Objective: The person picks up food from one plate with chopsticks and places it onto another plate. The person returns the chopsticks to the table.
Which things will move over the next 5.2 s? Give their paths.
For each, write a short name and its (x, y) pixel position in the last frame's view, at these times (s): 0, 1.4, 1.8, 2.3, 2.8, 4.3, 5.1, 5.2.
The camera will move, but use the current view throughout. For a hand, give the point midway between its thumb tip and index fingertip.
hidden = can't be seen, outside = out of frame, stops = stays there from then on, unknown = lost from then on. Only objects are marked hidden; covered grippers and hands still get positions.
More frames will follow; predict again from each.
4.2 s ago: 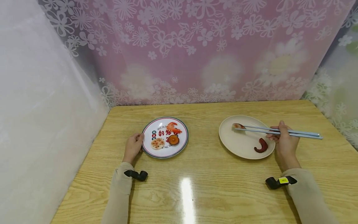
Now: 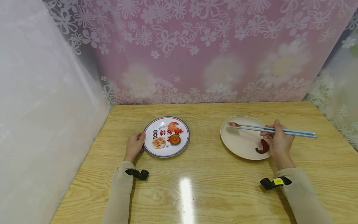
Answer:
pair of light blue chopsticks: (273, 130) (265, 128) (258, 127) (258, 127) (256, 127) (245, 126) (238, 125) (236, 125)
gray and pink fish chunk: (233, 125) (227, 124) (221, 123) (220, 123) (218, 123) (210, 124) (203, 124) (202, 124)
right hand: (275, 121) (266, 119) (260, 119) (259, 119) (258, 119) (247, 118) (241, 118) (239, 118)

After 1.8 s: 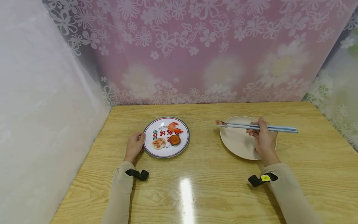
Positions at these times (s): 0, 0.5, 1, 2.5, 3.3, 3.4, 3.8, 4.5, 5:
pair of light blue chopsticks: (258, 128) (257, 127) (255, 127) (245, 126) (238, 126) (236, 126) (230, 126) (219, 127) (210, 128)
gray and pink fish chunk: (221, 123) (220, 124) (218, 124) (210, 124) (203, 124) (201, 124) (198, 125) (187, 128) (179, 129)
right hand: (259, 119) (259, 119) (257, 119) (247, 118) (240, 118) (238, 118) (233, 118) (222, 119) (213, 120)

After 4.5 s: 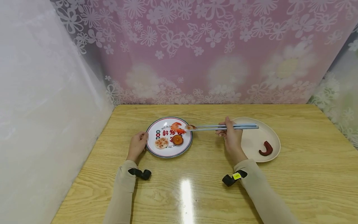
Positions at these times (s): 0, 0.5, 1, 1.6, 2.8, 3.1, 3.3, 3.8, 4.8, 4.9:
pair of light blue chopsticks: (223, 128) (214, 129) (201, 126) (190, 123) (187, 125) (189, 126) (191, 126) (195, 126) (223, 126) (228, 126)
gray and pink fish chunk: (190, 128) (182, 129) (171, 127) (164, 125) stops
right hand: (226, 120) (217, 121) (205, 118) (193, 115) (188, 119) (190, 119) (192, 119) (197, 119) (225, 119) (231, 119)

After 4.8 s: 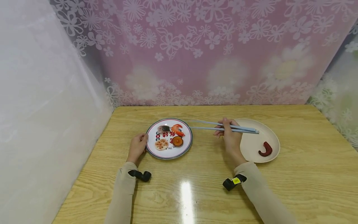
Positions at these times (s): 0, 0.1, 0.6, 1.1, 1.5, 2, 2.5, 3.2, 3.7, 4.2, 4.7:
pair of light blue chopsticks: (223, 127) (228, 127) (270, 136) (297, 150) (309, 157) (308, 160) (308, 161) (313, 161) (313, 163) (309, 159) (310, 157)
dark red curved octopus tentacle: (267, 149) (267, 149) (267, 149) (267, 149) (267, 149) (267, 149) (267, 149) (266, 151) (266, 150) (260, 147) (259, 144)
right hand: (225, 120) (231, 120) (269, 128) (296, 139) (309, 146) (304, 150) (305, 152) (311, 151) (307, 152) (309, 149) (309, 146)

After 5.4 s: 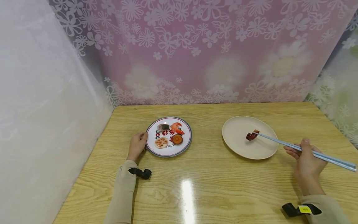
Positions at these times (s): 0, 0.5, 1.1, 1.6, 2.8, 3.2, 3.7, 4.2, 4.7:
pair of light blue chopsticks: (304, 150) (293, 142) (269, 132) (249, 124) (222, 116) (219, 116) (212, 118) (203, 121) (191, 128)
dark red curved octopus tentacle: (253, 136) (243, 130) (224, 126) (207, 123) (186, 121) (184, 122) (181, 124) (177, 125) (174, 128)
right hand: (304, 139) (293, 132) (270, 122) (247, 116) (220, 110) (217, 110) (210, 113) (200, 118) (188, 125)

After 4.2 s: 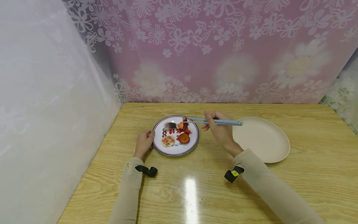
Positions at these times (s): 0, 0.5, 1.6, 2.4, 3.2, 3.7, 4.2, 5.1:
pair of light blue chopsticks: (213, 121) (200, 128) (181, 141) (187, 129) (193, 128) (217, 135) (219, 145) (218, 152)
dark red curved octopus tentacle: (185, 124) (181, 127) (172, 131) stops
right hand: (209, 118) (196, 125) (179, 141) (183, 129) (188, 126) (211, 133) (217, 144) (221, 150)

